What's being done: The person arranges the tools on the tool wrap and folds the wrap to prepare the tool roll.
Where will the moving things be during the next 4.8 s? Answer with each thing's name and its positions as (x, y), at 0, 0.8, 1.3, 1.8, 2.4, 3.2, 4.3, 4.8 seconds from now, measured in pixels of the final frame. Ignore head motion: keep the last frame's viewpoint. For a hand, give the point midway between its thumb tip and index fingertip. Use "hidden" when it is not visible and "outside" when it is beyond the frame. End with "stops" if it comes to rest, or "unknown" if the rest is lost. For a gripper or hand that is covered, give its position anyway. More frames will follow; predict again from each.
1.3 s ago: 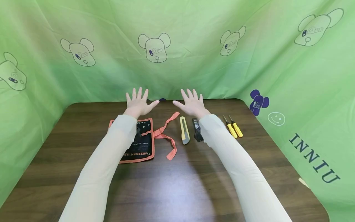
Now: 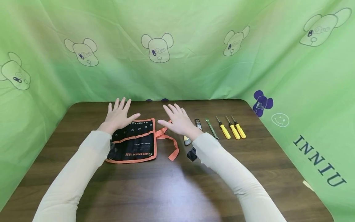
left hand: (144, 106) (138, 116) (134, 122) (129, 130) (130, 133) (128, 135) (131, 138) (133, 141)
right hand: (171, 113) (160, 127) (156, 139) (158, 146) (159, 150) (159, 149) (162, 146) (167, 141)

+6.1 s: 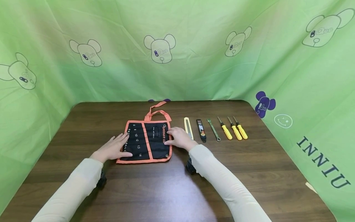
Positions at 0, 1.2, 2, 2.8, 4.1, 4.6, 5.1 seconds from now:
yellow utility knife: (188, 129) (188, 129) (188, 129) (188, 131) (181, 124) (175, 132) (172, 142)
right hand: (175, 138) (188, 126) (197, 130) (197, 133) (196, 124) (193, 131) (191, 139)

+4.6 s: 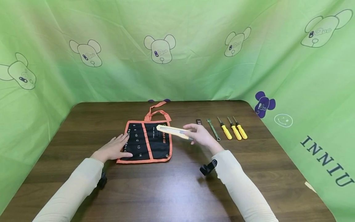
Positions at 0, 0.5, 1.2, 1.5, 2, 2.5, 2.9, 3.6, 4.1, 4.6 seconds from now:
yellow utility knife: (175, 132) (172, 141) (169, 150) (167, 151) (160, 152) (158, 152) stops
right hand: (193, 130) (191, 138) (187, 145) (184, 147) (176, 150) (173, 154) (175, 155) (170, 154) (166, 154) (168, 143)

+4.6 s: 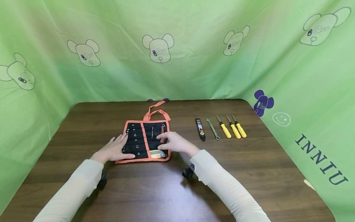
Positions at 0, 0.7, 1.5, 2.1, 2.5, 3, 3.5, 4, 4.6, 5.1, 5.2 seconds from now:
black voltage tester pen: (200, 129) (200, 129) (200, 129) (200, 129) (201, 129) (201, 129) (198, 128) (195, 129) (194, 127) (191, 125) (189, 125)
right hand: (167, 142) (188, 116) (208, 118) (210, 125) (210, 129) (210, 132) (212, 134) (211, 135) (210, 130) (205, 123) (203, 123)

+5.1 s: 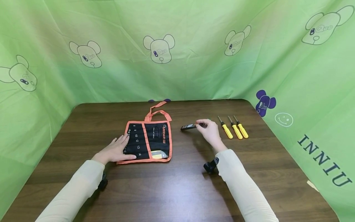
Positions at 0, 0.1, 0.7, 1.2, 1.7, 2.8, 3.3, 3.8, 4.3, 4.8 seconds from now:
black voltage tester pen: (192, 126) (190, 126) (175, 134) (168, 138) (163, 141) (161, 144) (159, 145) (156, 146) (154, 146) (153, 146)
right hand: (206, 124) (204, 123) (190, 130) (184, 135) (178, 139) (178, 143) (175, 143) (171, 145) (168, 145) (164, 146)

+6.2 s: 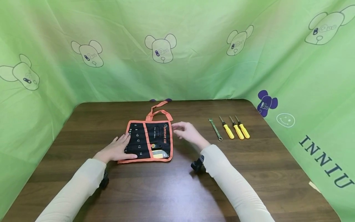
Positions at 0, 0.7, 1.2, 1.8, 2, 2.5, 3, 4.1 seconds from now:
right hand: (182, 129) (207, 116) (220, 117) (226, 125) (226, 128) (225, 131) stops

